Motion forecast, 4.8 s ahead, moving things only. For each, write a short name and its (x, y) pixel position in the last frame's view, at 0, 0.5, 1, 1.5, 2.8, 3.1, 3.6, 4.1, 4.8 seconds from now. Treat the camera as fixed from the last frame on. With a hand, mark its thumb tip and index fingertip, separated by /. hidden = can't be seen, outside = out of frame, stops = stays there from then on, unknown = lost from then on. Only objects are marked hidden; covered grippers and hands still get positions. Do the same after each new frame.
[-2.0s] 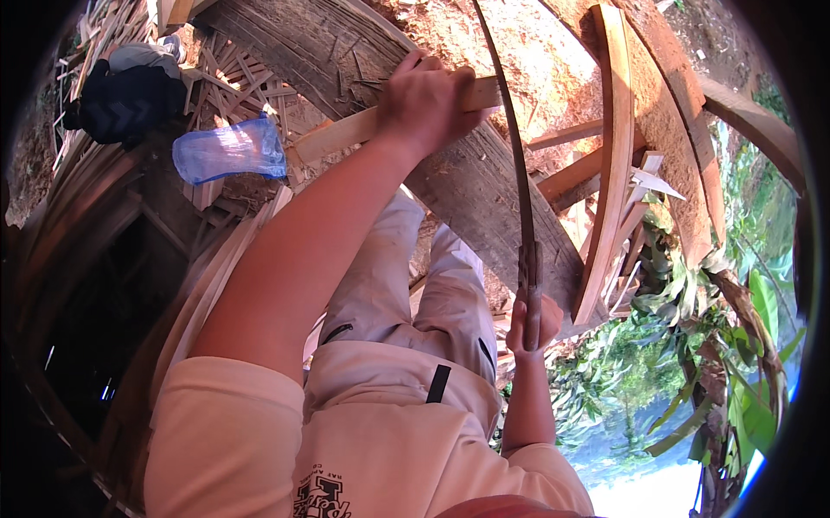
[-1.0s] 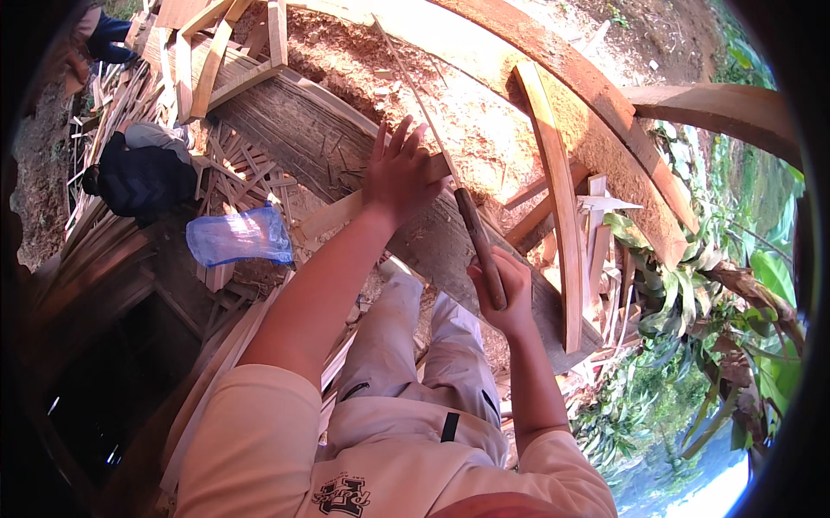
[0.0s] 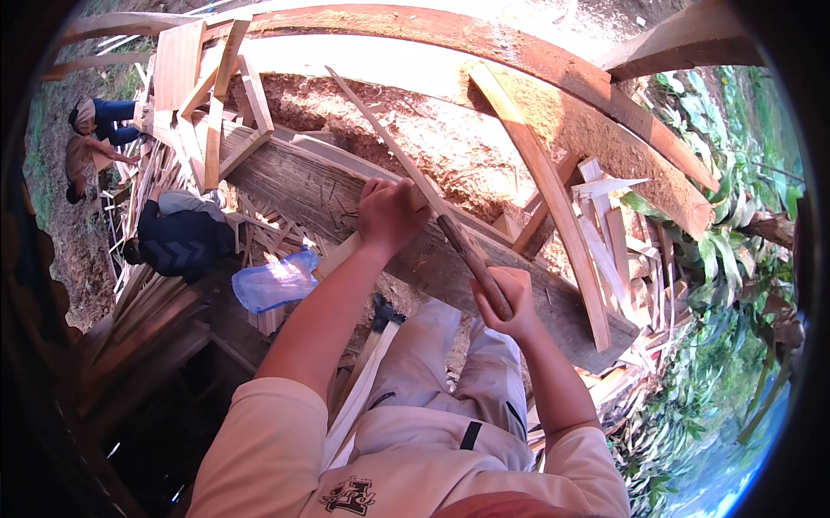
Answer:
hand saw with wooden handle: (425, 192) (445, 212) (486, 270) (466, 229) (469, 223) (393, 161) (463, 197) (410, 164) (399, 159)
short pale wooden strip: (355, 242) (357, 242) (356, 242) (376, 257) (393, 254) stops
left hand: (428, 202)/(411, 195) (429, 202)/(413, 193) (430, 203)/(413, 194) (426, 183)/(410, 178) (441, 195)/(425, 189) (445, 196)/(427, 189) (448, 199)/(430, 191) (449, 201)/(432, 193) (441, 190)/(426, 186)
right hand: (478, 292)/(480, 290) (488, 311)/(493, 312) (534, 382)/(541, 384) (530, 328)/(544, 336) (549, 323)/(565, 337) (446, 204)/(469, 220) (521, 261)/(538, 281) (460, 218)/(477, 233) (447, 209)/(467, 222)

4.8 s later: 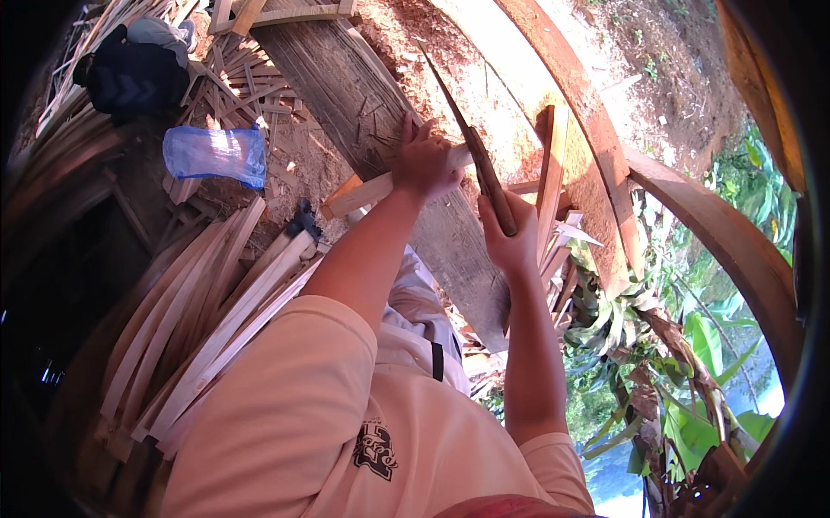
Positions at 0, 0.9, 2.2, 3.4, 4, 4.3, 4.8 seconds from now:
hand saw with wooden handle: (467, 129) (502, 212) (464, 124) (509, 243) (480, 157) (511, 246) (476, 155)
right hand: (483, 194)/(489, 211) (523, 307)/(524, 322) (480, 188)/(488, 207) (522, 343)/(528, 357) (494, 237)/(498, 253) (525, 344)/(527, 359) (490, 238)/(498, 259)

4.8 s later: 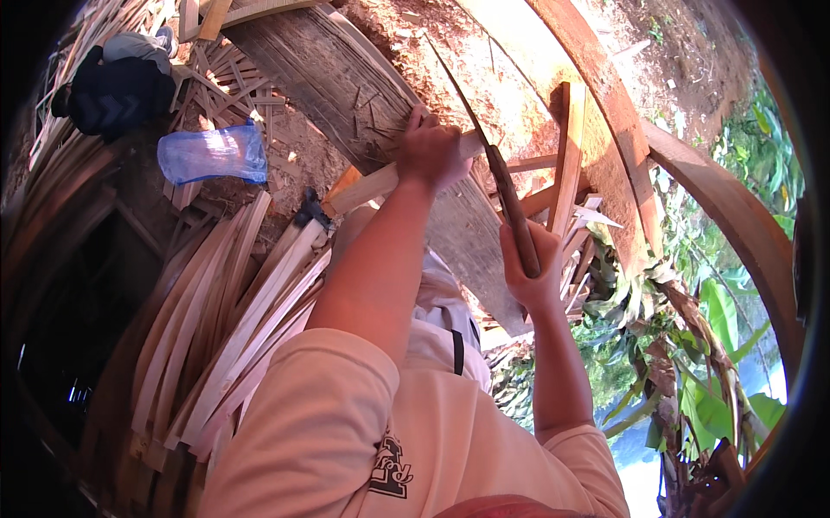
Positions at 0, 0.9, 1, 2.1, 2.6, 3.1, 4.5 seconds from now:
hand saw with wooden handle: (486, 142) (531, 261) (527, 236) (525, 253) (477, 136) (497, 184) (533, 253)
short pale wooden strip: (392, 176) (391, 174) (393, 176) (388, 176) (381, 180) (373, 176) (397, 175)
left hand: (466, 155)/(450, 143) (465, 147)/(447, 144) (467, 149)/(449, 145) (462, 145)/(446, 146) (457, 143)/(438, 135) (448, 142)/(437, 132) (470, 158)/(455, 146)
right hand: (507, 233)/(517, 255) (543, 378)/(548, 390) (545, 354)/(549, 368) (535, 358)/(541, 368) (498, 218)/(510, 232) (510, 281)/(523, 292) (543, 370)/(548, 388)

